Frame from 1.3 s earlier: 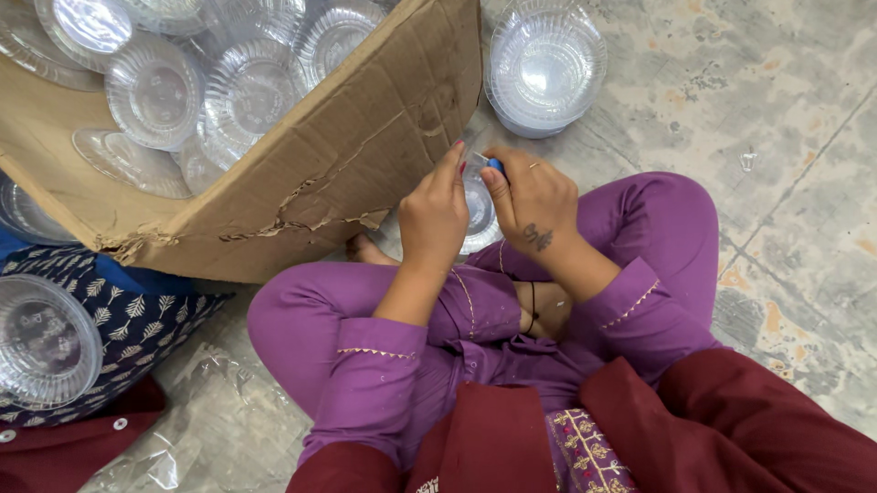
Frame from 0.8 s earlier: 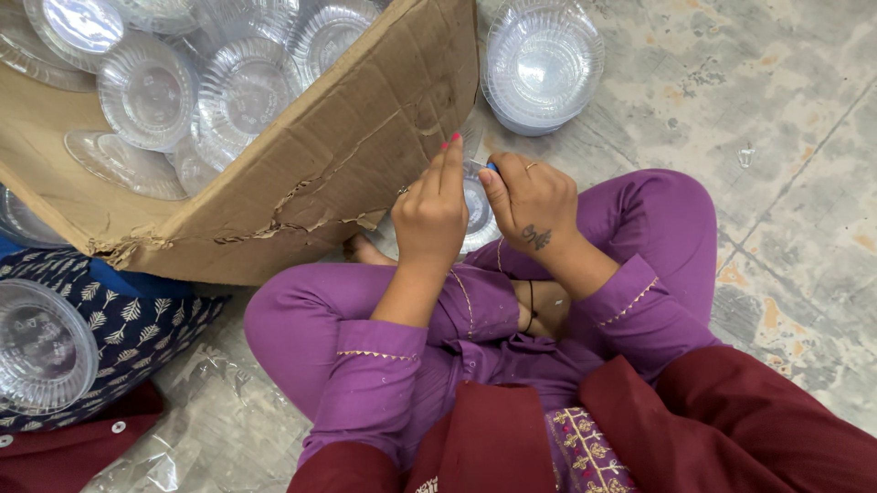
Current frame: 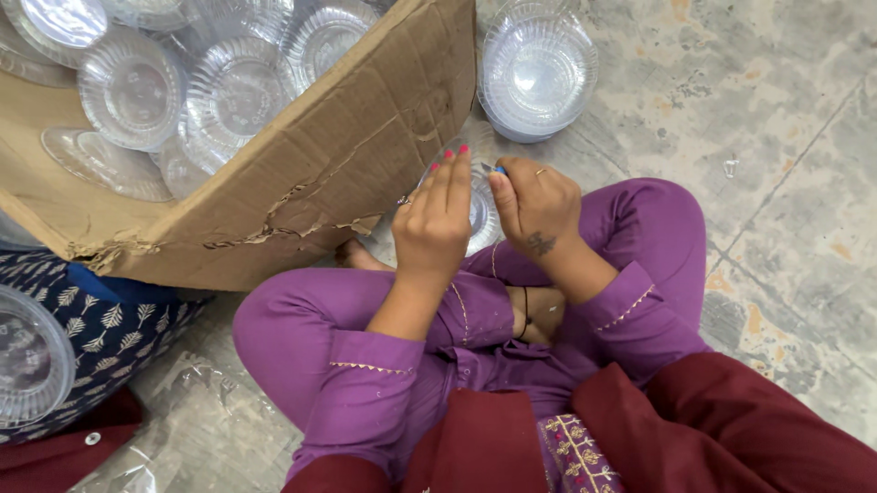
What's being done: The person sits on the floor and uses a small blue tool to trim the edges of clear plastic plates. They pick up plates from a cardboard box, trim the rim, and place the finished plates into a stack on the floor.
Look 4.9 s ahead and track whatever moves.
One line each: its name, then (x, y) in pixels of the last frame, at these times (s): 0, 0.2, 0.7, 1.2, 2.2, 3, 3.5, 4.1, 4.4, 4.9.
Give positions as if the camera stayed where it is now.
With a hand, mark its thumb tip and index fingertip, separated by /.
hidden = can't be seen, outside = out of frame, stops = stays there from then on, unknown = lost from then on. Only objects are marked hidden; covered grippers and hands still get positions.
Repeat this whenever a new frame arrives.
small blue trimming tool: (497, 170) (510, 148) (504, 159) (504, 158) (502, 156) (505, 163) (538, 167) (545, 185) (558, 188) (536, 171)
clear plastic plate with ribbed rim: (447, 205) (451, 204) (453, 197) (451, 213) (434, 178) (441, 219) (467, 194) (470, 214) (482, 223) (498, 254)
left hand: (454, 178)/(458, 148) (459, 181)/(463, 151) (458, 182)/(465, 152) (445, 187)/(452, 164) (399, 178)/(371, 137) (379, 177)/(380, 155) (416, 156)/(428, 163) (451, 165)/(445, 181) (465, 176)/(459, 191) (490, 197)/(481, 205)
right hand: (498, 168)/(505, 160) (510, 156)/(516, 152) (508, 158)/(508, 158) (480, 174)/(491, 165) (474, 161)/(474, 122) (472, 174)/(459, 142) (557, 144)/(503, 129) (555, 169)/(550, 187) (567, 173)/(561, 187) (540, 163)/(528, 186)

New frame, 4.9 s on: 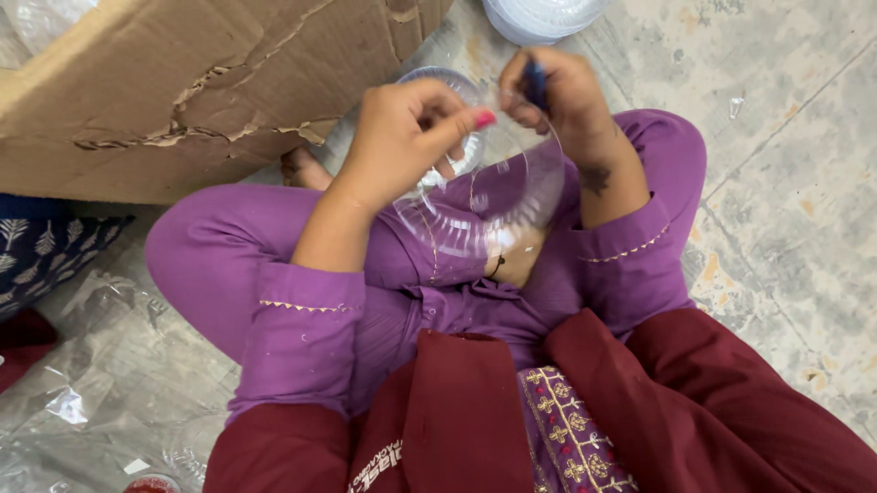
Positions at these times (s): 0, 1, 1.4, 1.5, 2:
small blue trimming tool: (534, 82) (462, 105) (478, 76) (496, 63) (562, 18)
clear plastic plate with ribbed rim: (478, 181) (426, 119) (436, 114) (435, 103) (471, 36)
left hand: (477, 110)/(464, 119) (420, 113)/(379, 95) (418, 93)/(386, 82) (402, 72)/(386, 64) (406, 38)/outside
right hand: (542, 71)/(521, 100) (445, 117)/(476, 101) (454, 97)/(485, 71) (459, 80)/(491, 45) (536, 10)/(533, 2)

